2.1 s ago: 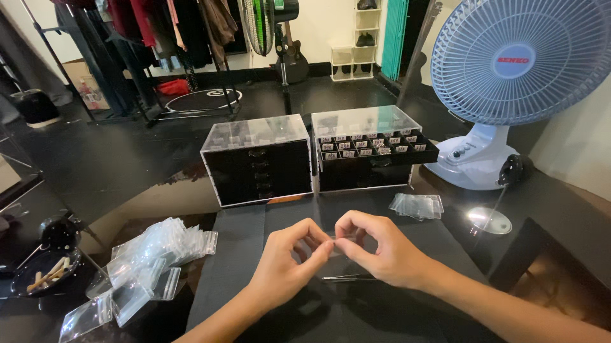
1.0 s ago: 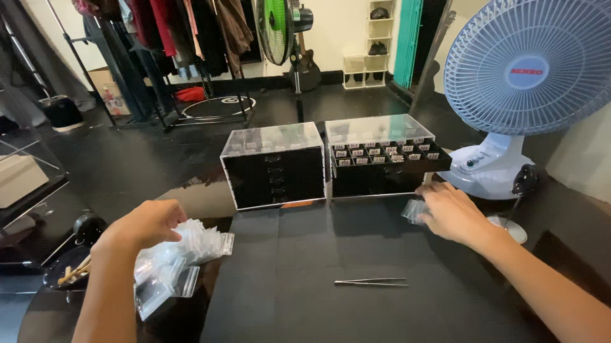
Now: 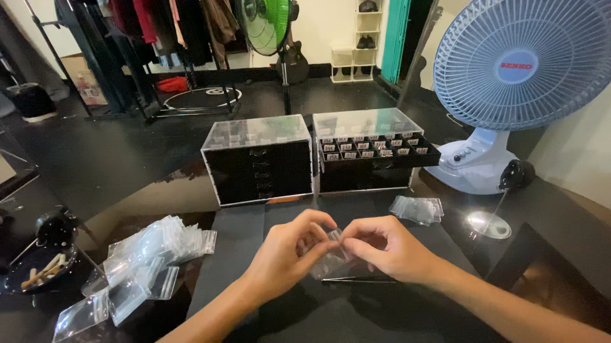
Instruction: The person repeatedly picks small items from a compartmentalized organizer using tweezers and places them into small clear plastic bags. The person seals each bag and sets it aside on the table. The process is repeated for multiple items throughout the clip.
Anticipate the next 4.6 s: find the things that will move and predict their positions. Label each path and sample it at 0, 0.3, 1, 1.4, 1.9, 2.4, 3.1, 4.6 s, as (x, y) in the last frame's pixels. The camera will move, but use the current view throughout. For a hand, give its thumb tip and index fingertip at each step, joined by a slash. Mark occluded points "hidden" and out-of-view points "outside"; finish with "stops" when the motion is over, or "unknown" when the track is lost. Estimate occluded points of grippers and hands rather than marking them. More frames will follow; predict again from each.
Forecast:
metal tweezers: (359, 280) (359, 280) (359, 280) (359, 280) (359, 280) (352, 220) (416, 147) (412, 147)
small clear zip bag: (330, 255) (333, 273) (327, 270) (337, 261) (325, 242) (296, 221) (307, 233) (312, 239)
left hand: (336, 246)/(333, 231) (336, 254)/(338, 254) (332, 248)/(329, 253) (349, 288)/(347, 240) (339, 252)/(333, 225) (311, 233)/(302, 205) (319, 246)/(314, 219) (326, 254)/(321, 226)
right hand: (343, 244)/(341, 253) (342, 254)/(345, 273) (337, 260)/(352, 267) (339, 251)/(354, 259) (347, 256)/(354, 261) (367, 229)/(365, 233) (414, 146)/(417, 147) (412, 146)/(415, 148)

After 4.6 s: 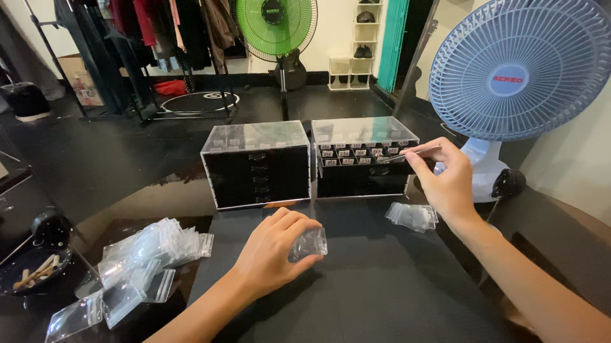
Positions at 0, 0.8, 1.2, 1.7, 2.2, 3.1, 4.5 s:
metal tweezers: (409, 154) (401, 155) (344, 213) (335, 262) (351, 269) stops
small clear zip bag: (309, 243) (309, 241) (315, 236) (304, 244) (328, 245) (332, 242) (362, 229)
left hand: (322, 259)/(318, 231) (322, 255)/(319, 227) (329, 254)/(321, 228) (304, 227)/(309, 220) (325, 243)/(322, 245) (326, 240)/(324, 245) (319, 248)/(321, 236)
right hand: (408, 153)/(411, 155) (409, 151)/(414, 153) (355, 208)/(358, 209) (348, 268)/(335, 270) (339, 242)/(338, 247) (342, 241)/(344, 246) (361, 221)/(355, 221)

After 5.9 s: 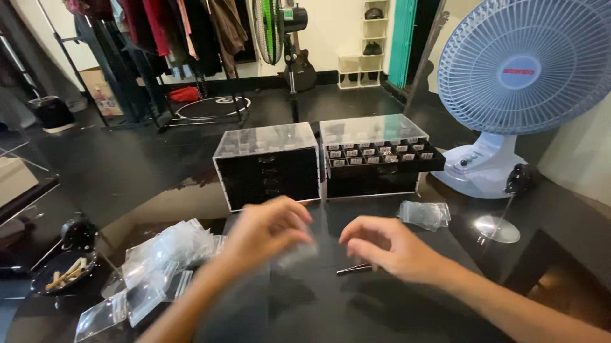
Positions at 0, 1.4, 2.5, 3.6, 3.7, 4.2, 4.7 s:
metal tweezers: (357, 269) hidden (354, 266) (423, 139) (421, 142) (419, 141) (368, 188)
small clear zip bag: (297, 252) (346, 269) (325, 247) (322, 244) (324, 246) (324, 246) (332, 238)
left hand: (310, 239)/(306, 224) (347, 265)/(344, 263) (341, 255)/(336, 230) (336, 258)/(331, 233) (337, 260)/(332, 234) (338, 261)/(332, 233) (344, 251)/(339, 229)
right hand: (349, 243)/(343, 247) (345, 260)/(356, 270) (358, 253)/(362, 258) (420, 142)/(424, 139) (418, 145)/(421, 145) (420, 140)/(425, 143) (375, 186)/(377, 188)

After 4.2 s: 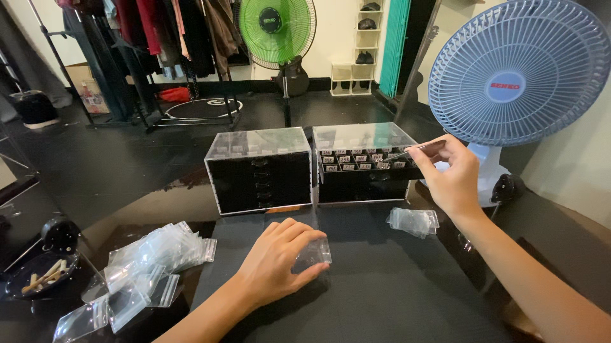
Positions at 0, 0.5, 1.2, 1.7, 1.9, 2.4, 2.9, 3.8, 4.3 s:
metal tweezers: (411, 151) (361, 195) (355, 257) (350, 299) stops
small clear zip bag: (315, 252) (323, 244) (312, 246) (333, 246) (334, 249) (332, 245) (334, 247) (385, 235) (415, 227)
left hand: (328, 267)/(323, 239) (335, 257)/(330, 235) (314, 237)/(304, 238) (333, 249)/(325, 250) (331, 251)/(329, 255) (325, 249)/(325, 252) (328, 248)/(328, 252) (183, 243)/(179, 235) (318, 249)/(314, 240)
right hand: (411, 150)/(416, 153) (367, 193)/(369, 195) (352, 271)/(349, 265) (340, 244)/(341, 249) (337, 249)/(340, 253) (338, 245)/(341, 249) (338, 242)/(343, 246) (377, 234)/(373, 212) (333, 253)/(328, 256)

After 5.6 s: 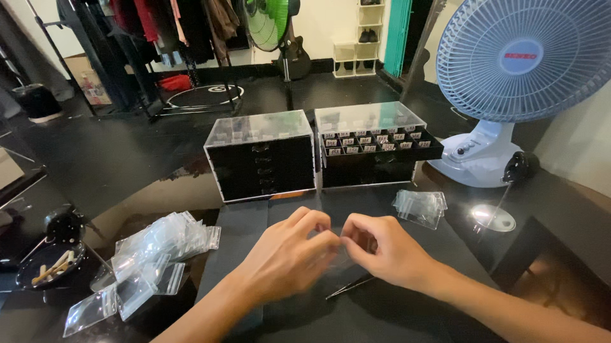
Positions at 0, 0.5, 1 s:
metal tweezers: (352, 286) (351, 284) (355, 205)
small clear zip bag: (336, 253) (310, 227) (300, 221)
left hand: (333, 251)/(331, 246) (322, 238)/(314, 213) (312, 229)/(304, 206)
right hand: (341, 242)/(351, 250) (359, 280)/(364, 274) (372, 214)/(360, 212)

